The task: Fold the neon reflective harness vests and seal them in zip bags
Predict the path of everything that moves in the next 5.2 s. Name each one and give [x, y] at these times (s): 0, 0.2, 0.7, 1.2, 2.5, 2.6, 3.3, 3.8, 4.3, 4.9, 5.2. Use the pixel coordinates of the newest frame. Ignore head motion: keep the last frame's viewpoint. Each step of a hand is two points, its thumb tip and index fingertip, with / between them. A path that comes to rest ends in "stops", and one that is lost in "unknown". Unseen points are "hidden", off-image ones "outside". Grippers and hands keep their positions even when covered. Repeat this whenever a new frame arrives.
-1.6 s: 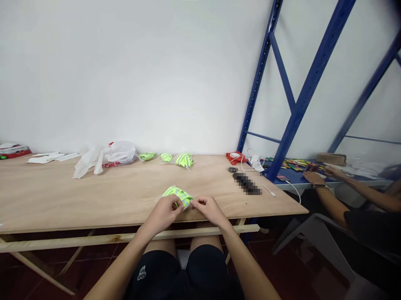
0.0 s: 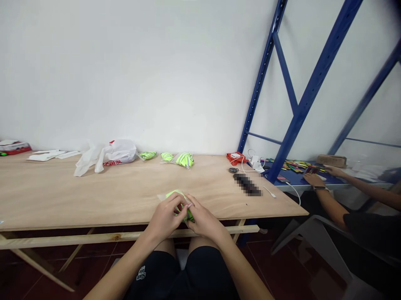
neon reflective harness vest: [182, 205] [181, 205] [184, 192] [190, 188] [210, 186] [208, 187] [194, 189] [179, 187] [177, 202] stops
clear zip bag: [175, 199] [172, 199] [188, 192] [181, 178] [157, 173] stops
left hand: [186, 205]/[188, 211] [187, 205]/[188, 211] [166, 188]/[161, 171] [159, 181]/[161, 182] [157, 184]/[153, 189] [161, 185]/[157, 193] [185, 196]/[178, 178] [164, 186]/[157, 172] [161, 186]/[160, 186] [175, 198]/[174, 201] [179, 196]/[180, 199]
right hand: [191, 220]/[179, 199] [192, 218]/[179, 199] [192, 201]/[190, 196] [203, 191]/[200, 192] [223, 181]/[220, 183] [221, 181]/[218, 184] [197, 196]/[201, 179] [212, 187]/[210, 178] [206, 190]/[207, 180] [182, 210]/[179, 209] [184, 208]/[179, 202]

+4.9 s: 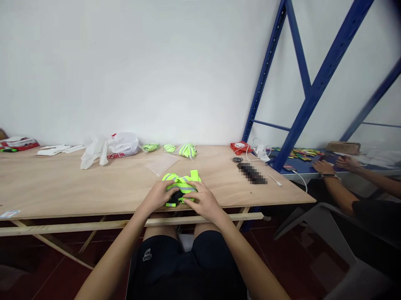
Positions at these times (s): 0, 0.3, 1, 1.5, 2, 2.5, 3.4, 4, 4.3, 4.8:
neon reflective harness vest: [182, 188] [182, 191] [183, 191] [184, 187] [190, 184] [195, 181] [209, 189] [203, 194] [197, 196] [217, 144]
left hand: [179, 188]/[178, 191] [182, 187]/[183, 189] [185, 190]/[184, 183] [172, 190]/[177, 182] [173, 190]/[178, 177] [182, 191]/[180, 172] [199, 193]/[202, 190] [200, 189]/[205, 173] [175, 187]/[184, 169] [167, 180]/[167, 177]
right hand: [186, 200]/[182, 198] [188, 197]/[183, 192] [192, 197]/[185, 188] [200, 194]/[191, 187] [209, 181]/[212, 173] [215, 178]/[216, 168] [223, 179]/[225, 170] [199, 189]/[199, 172] [194, 187]/[194, 173] [207, 172]/[206, 160]

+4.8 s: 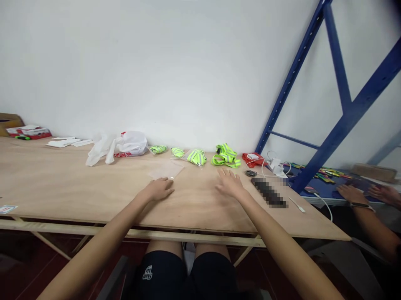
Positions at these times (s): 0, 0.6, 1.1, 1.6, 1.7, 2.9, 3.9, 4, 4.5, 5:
clear zip bag: [167, 172] [187, 180] [183, 178] [174, 169] [170, 165] [179, 154] stops
neon reflective harness vest: [197, 157] [197, 157] [197, 157] [206, 161] [207, 165] [213, 170] [203, 158] stops
clear zip bag: [195, 158] [195, 158] [195, 158] [204, 162] [206, 165] [213, 173] [203, 160] stops
left hand: [173, 189]/[173, 184] [182, 175]/[177, 179] [182, 169]/[179, 168] [170, 172]/[170, 172] [167, 169]/[168, 164] [208, 182]/[208, 173] [204, 163]/[201, 167] [204, 163]/[201, 167] [201, 162]/[199, 165] [205, 166]/[205, 168]
right hand: [217, 184]/[217, 170] [204, 171]/[204, 161] [203, 165]/[202, 158] [215, 160]/[212, 158] [216, 159]/[213, 159] [218, 161]/[216, 163] [202, 168]/[203, 169] [202, 167]/[203, 170] [211, 163]/[210, 166] [206, 166]/[207, 160]

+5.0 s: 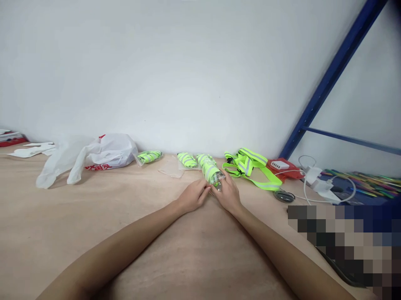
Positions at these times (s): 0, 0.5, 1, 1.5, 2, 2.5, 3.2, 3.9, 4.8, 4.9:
neon reflective harness vest: [211, 172] [212, 174] [212, 173] [209, 173] [206, 178] [205, 176] [206, 182] [208, 182] [204, 175] [205, 175]
clear zip bag: [211, 175] [213, 176] [210, 174] [202, 169] [198, 176] [197, 172] [185, 171] [172, 150] [180, 154] [180, 154]
left hand: [210, 189]/[210, 192] [200, 177]/[200, 168] [193, 166]/[189, 170] [182, 156]/[178, 161] [190, 160]/[184, 166] [187, 155]/[182, 160] [181, 156]/[177, 161] [158, 153]/[160, 145] [202, 165]/[199, 165] [204, 162]/[200, 162]

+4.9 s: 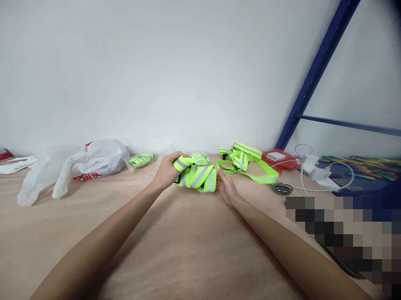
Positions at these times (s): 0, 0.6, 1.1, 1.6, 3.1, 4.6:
neon reflective harness vest: [197, 175] [184, 196] [180, 190] [183, 187] [184, 191] [214, 192]
left hand: [193, 162]/[190, 162] [153, 93]/[163, 108] [168, 101]/[165, 110] [180, 113]/[177, 116] [187, 121]/[189, 121] [217, 153]/[213, 141]
right hand: [218, 167]/[209, 173] [210, 165]/[217, 181] [199, 214]/[197, 220] [201, 218]/[191, 217] [190, 224]/[190, 216] [241, 166]/[231, 154]

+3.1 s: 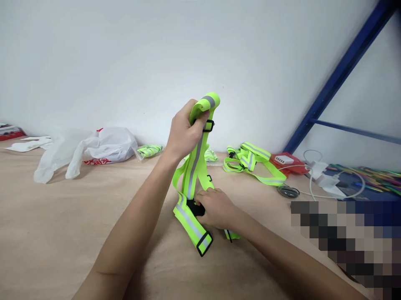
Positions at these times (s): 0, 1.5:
neon reflective harness vest: [197, 183] [233, 186]
left hand: [209, 114]/[211, 114] [242, 148]/[235, 136]
right hand: [198, 216]/[198, 208] [263, 163]/[255, 150]

